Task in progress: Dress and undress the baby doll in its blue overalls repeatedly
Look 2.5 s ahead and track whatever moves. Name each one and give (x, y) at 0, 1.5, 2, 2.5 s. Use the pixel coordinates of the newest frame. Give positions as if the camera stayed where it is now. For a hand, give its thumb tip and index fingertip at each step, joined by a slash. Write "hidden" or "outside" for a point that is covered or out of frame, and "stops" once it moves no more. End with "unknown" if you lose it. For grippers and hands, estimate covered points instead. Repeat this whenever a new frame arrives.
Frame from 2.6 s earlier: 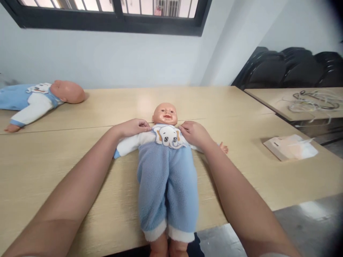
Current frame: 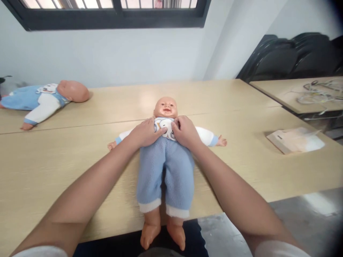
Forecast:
baby doll in blue overalls: (166, 146) (220, 91) (224, 86) (229, 82)
left hand: (167, 128)/(159, 123) (134, 117)/(135, 118) stops
right hand: (173, 122)/(174, 126) (201, 85)/(207, 84) unknown

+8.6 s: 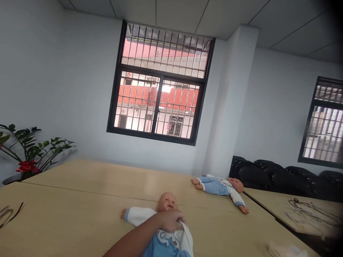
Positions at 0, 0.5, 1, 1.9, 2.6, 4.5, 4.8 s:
baby doll in white onesie: (165, 237) (166, 242) (159, 235) (159, 226) (159, 227) (174, 215) (182, 215)
blue elephant overalls: (162, 246) (162, 251) (152, 250) (153, 234) (150, 238) hidden hidden
left hand: (183, 229)/(185, 227) (185, 235)/(187, 232) (162, 211)/(165, 216) (154, 221)/(157, 218) (146, 214)/(142, 217) unknown

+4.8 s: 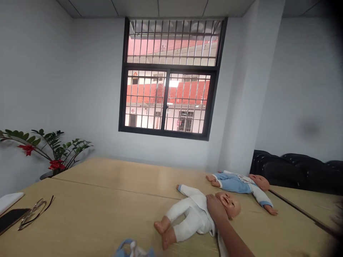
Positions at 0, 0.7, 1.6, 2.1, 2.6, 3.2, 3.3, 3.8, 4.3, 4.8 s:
baby doll in white onesie: (198, 213) (189, 214) (178, 217) stops
blue elephant overalls: hidden hidden (158, 208) (182, 178) (182, 238) (180, 243) (180, 239) (175, 233) (177, 227) (181, 234)
right hand: (209, 200)/(205, 200) (186, 230)/(181, 211) (184, 232)/(180, 217) (213, 177)/(214, 169) outside (182, 201)/(179, 192) (183, 200)/(180, 189) (195, 197)/(193, 200) (188, 210)/(182, 209) (185, 207)/(179, 203)

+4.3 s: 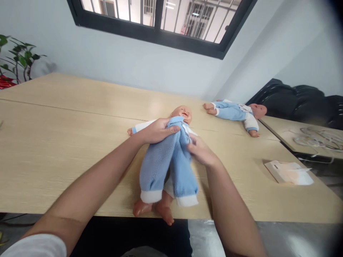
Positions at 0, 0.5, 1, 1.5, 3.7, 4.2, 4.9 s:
baby doll in white onesie: (171, 143) (171, 143) (171, 143) (171, 143) (183, 138) (184, 139) (186, 140)
blue elephant overalls: (170, 153) (174, 158) (180, 153) (180, 149) hidden (156, 196) (147, 184)
left hand: (181, 126)/(182, 125) (174, 150)/(169, 148) (177, 144)/(179, 145) (175, 128)/(178, 135) unknown
right hand: (189, 140)/(179, 136) (185, 136)/(176, 130) (181, 138)/(178, 130) (175, 149)/(173, 129) (167, 158)/(159, 150) (159, 161)/(152, 155) (152, 163)/(154, 156)

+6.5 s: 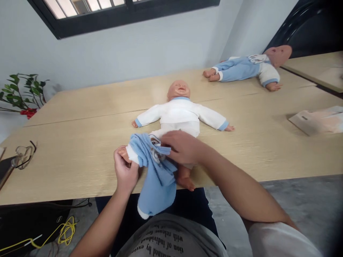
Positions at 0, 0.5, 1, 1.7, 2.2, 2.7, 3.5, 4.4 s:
blue elephant overalls: (154, 168) (170, 150) (186, 128) (182, 138) (180, 133) (180, 138) (174, 129) (174, 127)
left hand: (137, 155)/(128, 150) (132, 154)/(127, 153) (147, 179)/(134, 173) (158, 177)/(154, 169) (171, 117)/(178, 116) unknown
right hand: (161, 150)/(164, 151) (177, 135)/(168, 133) (201, 98)/(199, 100) (194, 109)/(187, 107) (194, 111)/(185, 108) (189, 113)/(181, 111) (188, 118)/(180, 112) (190, 121)/(180, 109)

